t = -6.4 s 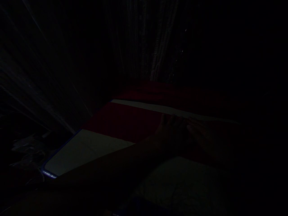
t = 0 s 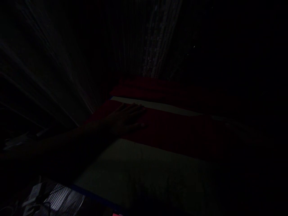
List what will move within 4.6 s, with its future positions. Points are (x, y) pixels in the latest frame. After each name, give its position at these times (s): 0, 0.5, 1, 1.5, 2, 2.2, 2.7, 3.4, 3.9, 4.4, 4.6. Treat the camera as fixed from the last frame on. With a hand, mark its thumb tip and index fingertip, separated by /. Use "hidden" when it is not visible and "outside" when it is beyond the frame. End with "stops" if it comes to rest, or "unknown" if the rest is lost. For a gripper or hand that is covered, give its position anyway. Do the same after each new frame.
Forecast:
left hand: (145, 125)/(146, 109) (139, 125)/(140, 108) (154, 124)/(154, 110) unknown

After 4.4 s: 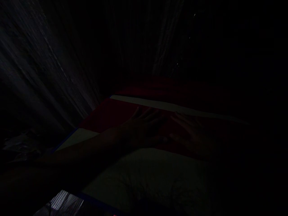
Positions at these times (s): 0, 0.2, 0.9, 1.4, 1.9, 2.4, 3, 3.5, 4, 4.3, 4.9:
left hand: (170, 141)/(167, 117) (169, 140)/(165, 116) (168, 140)/(163, 115) (169, 131)/(166, 113) (176, 127)/(173, 113) (178, 132)/(173, 114) (178, 132)/(173, 114) unknown
right hand: (170, 133)/(170, 116) (170, 131)/(170, 114) (167, 131)/(168, 114) (169, 130)/(169, 114) (177, 125)/(175, 114) (177, 127)/(175, 115) stops

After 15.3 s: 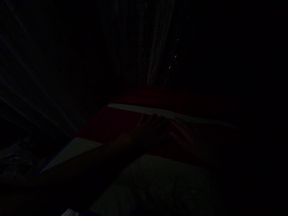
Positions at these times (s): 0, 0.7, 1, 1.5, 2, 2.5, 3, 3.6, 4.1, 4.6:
left hand: (173, 137)/(168, 120) (171, 136)/(168, 121) (172, 135)/(168, 120) (173, 136)/(168, 120) (181, 146)/(176, 124) (181, 148)/(175, 125) (173, 135)/(170, 122) (170, 134)/(168, 121) (170, 134)/(167, 121) (172, 135)/(168, 121)
right hand: (172, 131)/(171, 120) (168, 137)/(169, 122) (175, 131)/(172, 119) (177, 130)/(174, 119) (178, 130)/(173, 122) (176, 129)/(173, 119) (173, 133)/(172, 121) stops

